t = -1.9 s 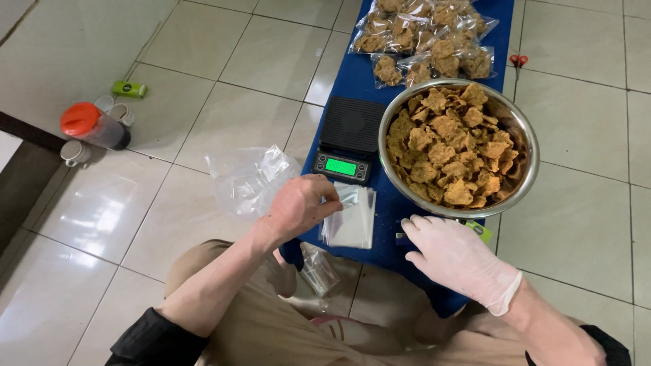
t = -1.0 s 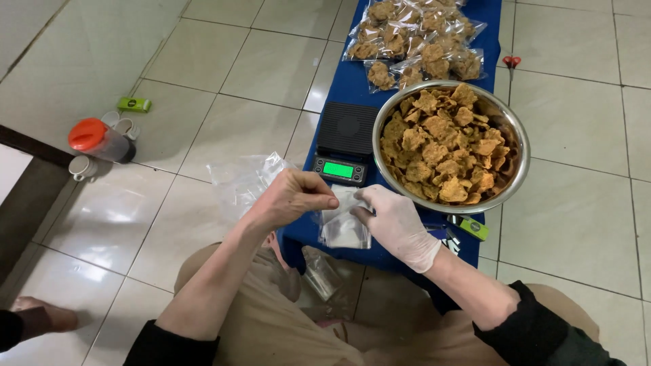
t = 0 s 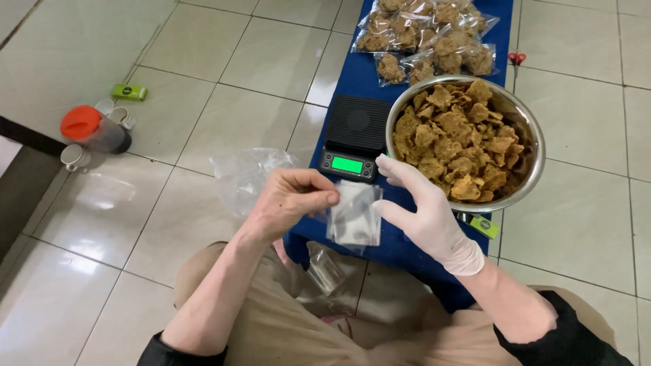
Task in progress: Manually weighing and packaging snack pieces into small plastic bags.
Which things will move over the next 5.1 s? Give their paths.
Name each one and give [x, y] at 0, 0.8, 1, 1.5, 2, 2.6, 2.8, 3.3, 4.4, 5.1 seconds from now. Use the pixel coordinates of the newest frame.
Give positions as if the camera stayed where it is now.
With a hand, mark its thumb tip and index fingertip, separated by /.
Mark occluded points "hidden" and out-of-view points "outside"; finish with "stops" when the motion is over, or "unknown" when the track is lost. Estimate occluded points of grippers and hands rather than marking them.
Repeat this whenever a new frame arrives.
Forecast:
small clear plastic bag: [354, 213] [379, 196] [381, 195] [384, 190] [364, 171] [360, 160] [370, 158] [384, 160] [398, 162] [403, 162]
golden fried snack piece: hidden hidden hidden hidden hidden [446, 149] [442, 147] [448, 133] [423, 137] [426, 145]
left hand: [344, 200]/[339, 195] [384, 186]/[378, 192] [390, 181]/[384, 192] [389, 174]/[382, 185] [365, 155]/[355, 162] [361, 139]/[355, 146] [370, 136]/[363, 144] [387, 139]/[376, 147] [403, 146]/[399, 148] [415, 159]/[419, 129]
right hand: [378, 204]/[379, 160] [373, 194]/[390, 181] [388, 187]/[385, 176] [398, 185]/[386, 173] [453, 127]/[452, 110] [452, 151]/[450, 144] [444, 148]/[447, 145] [449, 139]/[463, 127] [426, 143]/[430, 138] [428, 154]/[434, 140]

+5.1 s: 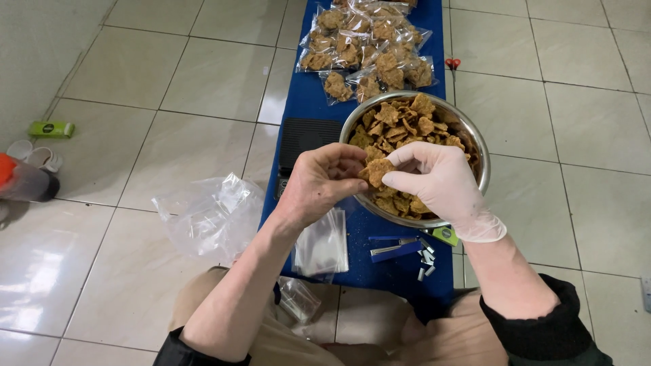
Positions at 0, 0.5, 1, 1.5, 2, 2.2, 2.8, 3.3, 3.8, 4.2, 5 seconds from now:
small clear plastic bag: [358, 191] [357, 198] [363, 202] [366, 207] [376, 208] [378, 214] [371, 215] [361, 171] [346, 170] [354, 182] [367, 196]
golden fried snack piece: [378, 171] [380, 170] [373, 176] [370, 180] [386, 187] [384, 197] [373, 209] [356, 166] [342, 165] [353, 181] [365, 196]
golden fried snack piece: hidden hidden hidden hidden hidden hidden hidden hidden hidden [411, 150] [372, 180]
left hand: [370, 187]/[370, 155] [370, 178]/[365, 175] [381, 189]/[377, 179] [382, 187]/[379, 181] [388, 212]/[388, 183] [389, 214]/[389, 187] [385, 184]/[383, 170] [374, 179]/[369, 167] [355, 175]/[353, 160] [366, 196]/[364, 175] [384, 209]/[384, 192]
right hand: [382, 180]/[386, 165] [383, 181]/[387, 164] [380, 182]/[380, 166] [381, 183]/[376, 168] [402, 175]/[397, 165] [393, 185]/[385, 176] [385, 193]/[378, 181] [415, 158]/[403, 148] [391, 177]/[390, 175] [421, 155]/[417, 143] [388, 173]/[383, 174]

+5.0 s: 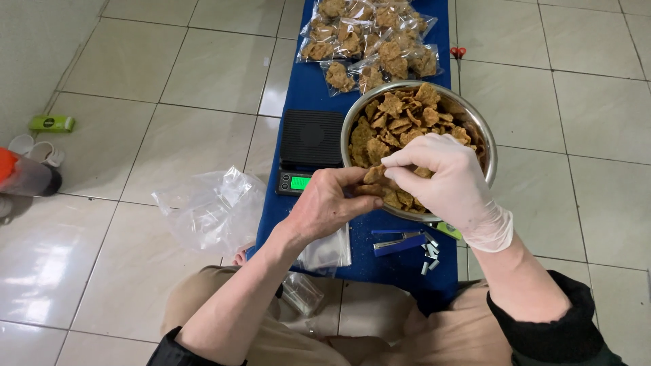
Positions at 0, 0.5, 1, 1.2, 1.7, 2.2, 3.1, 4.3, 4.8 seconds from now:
small clear plastic bag: [370, 190] [371, 195] [344, 170] [342, 169] [343, 171] [341, 172] [372, 187] [390, 196] [364, 169]
golden fried snack piece: [375, 174] [372, 185] [341, 159] [339, 158] [341, 160] [339, 161] [370, 180] hidden hidden
golden fried snack piece: hidden hidden hidden hidden hidden hidden [434, 157] [391, 188] [366, 157]
left hand: [387, 204]/[388, 186] [391, 207]/[390, 184] [360, 168]/[355, 151] [359, 167]/[354, 151] [359, 170]/[355, 159] [360, 170]/[354, 160] [388, 210]/[384, 175] [390, 217]/[398, 179] [375, 194]/[369, 150]
right hand: [391, 166]/[387, 167] [399, 163]/[377, 165] [441, 153]/[433, 147] [452, 154]/[443, 147] [443, 155]/[435, 146] [443, 185]/[440, 184] [441, 165]/[438, 152] [404, 185]/[393, 184] [428, 175]/[420, 181]

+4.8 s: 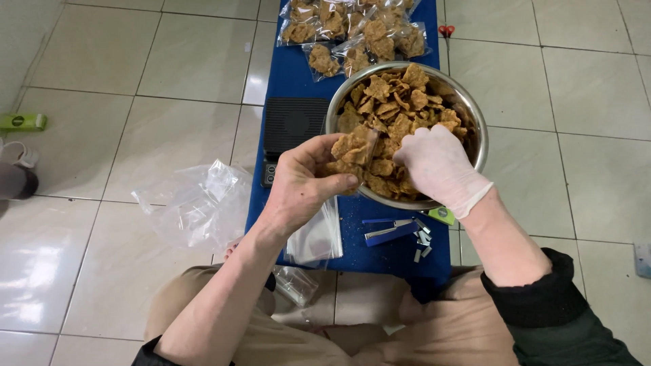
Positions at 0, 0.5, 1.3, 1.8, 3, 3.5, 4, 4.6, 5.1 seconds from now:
small clear plastic bag: [351, 158] [366, 171] [381, 180] [378, 177] [385, 181] [380, 182] [375, 158] [382, 173] [385, 185]
golden fried snack piece: [353, 145] [367, 164] hidden hidden hidden hidden hidden hidden hidden
golden fried snack piece: hidden [413, 136] [382, 173] [373, 170] hidden hidden hidden hidden hidden
left hand: [363, 183]/[355, 137] [372, 195]/[374, 155] [383, 200]/[391, 167] [384, 199]/[386, 166] [408, 189]/[408, 159] [385, 157]/[386, 154] [348, 136]/[350, 131] [375, 154]/[372, 147] [375, 167]/[371, 154]
right hand: [418, 160]/[411, 167] [418, 145]/[418, 140] [402, 181]/[389, 171] [399, 183]/[383, 172] [403, 167]/[404, 165] [391, 156]/[392, 158] [384, 170]/[381, 145] [381, 150]/[379, 144] [379, 153]/[379, 148]

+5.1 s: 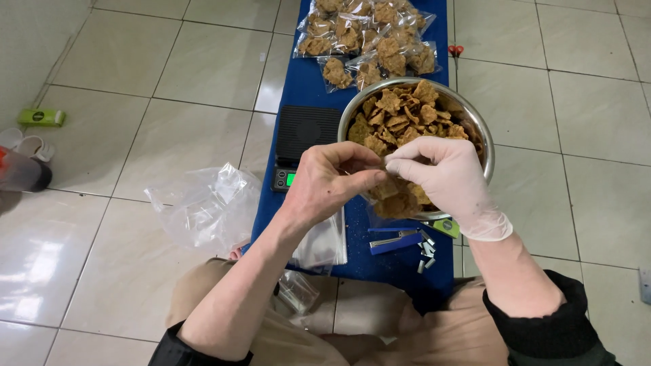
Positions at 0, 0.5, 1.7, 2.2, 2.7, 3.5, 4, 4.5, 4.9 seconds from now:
small clear plastic bag: [392, 193] [288, 122] [298, 132] [298, 132] [297, 132] [360, 152] [394, 177] stops
left hand: [383, 175]/[380, 162] [268, 120]/[268, 116] [267, 110]/[247, 123] [274, 117]/[255, 140] [277, 131]/[268, 141] [344, 137]/[348, 119] [396, 156]/[393, 144] [399, 155]/[389, 147] [401, 159]/[387, 144]
right hand: [387, 162]/[388, 157] [413, 153]/[403, 148] [412, 171]/[407, 165] [415, 170]/[409, 164] [416, 171]/[409, 164] [403, 164]/[401, 122] [411, 154]/[414, 146] [410, 156]/[412, 146] [400, 165]/[400, 141]

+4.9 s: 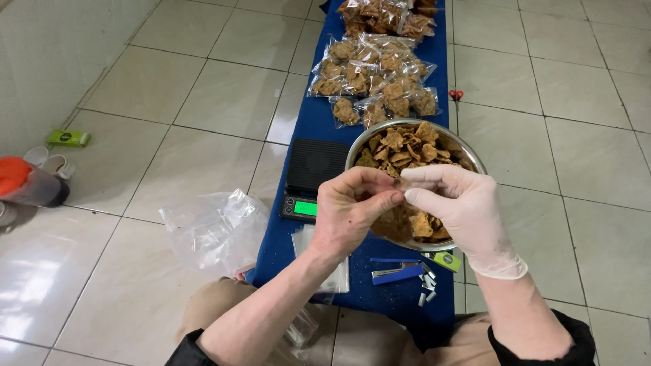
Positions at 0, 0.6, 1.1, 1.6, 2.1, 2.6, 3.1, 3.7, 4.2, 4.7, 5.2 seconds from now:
small clear plastic bag: [397, 211] [402, 210] [401, 219] [400, 214] [402, 214] [402, 214] [403, 216] [409, 216] [407, 214] [380, 220] [330, 212]
left hand: [405, 192]/[393, 178] [390, 189]/[396, 180] [384, 188]/[388, 184] [391, 194]/[392, 177] [384, 188]/[392, 181] [375, 195]/[395, 194] [378, 196]/[395, 197] [393, 199]/[396, 181] [399, 197]/[401, 193] [378, 198]/[381, 198] [324, 187]/[330, 185]
right hand: [405, 197]/[405, 176] [417, 193]/[416, 180] [421, 196]/[421, 191] [415, 198]/[416, 184] [423, 186]/[422, 179] [429, 195]/[431, 191] [424, 193]/[426, 187] [422, 192]/[425, 185] [414, 187]/[418, 182] [420, 187]/[419, 177] [386, 292]/[377, 257]

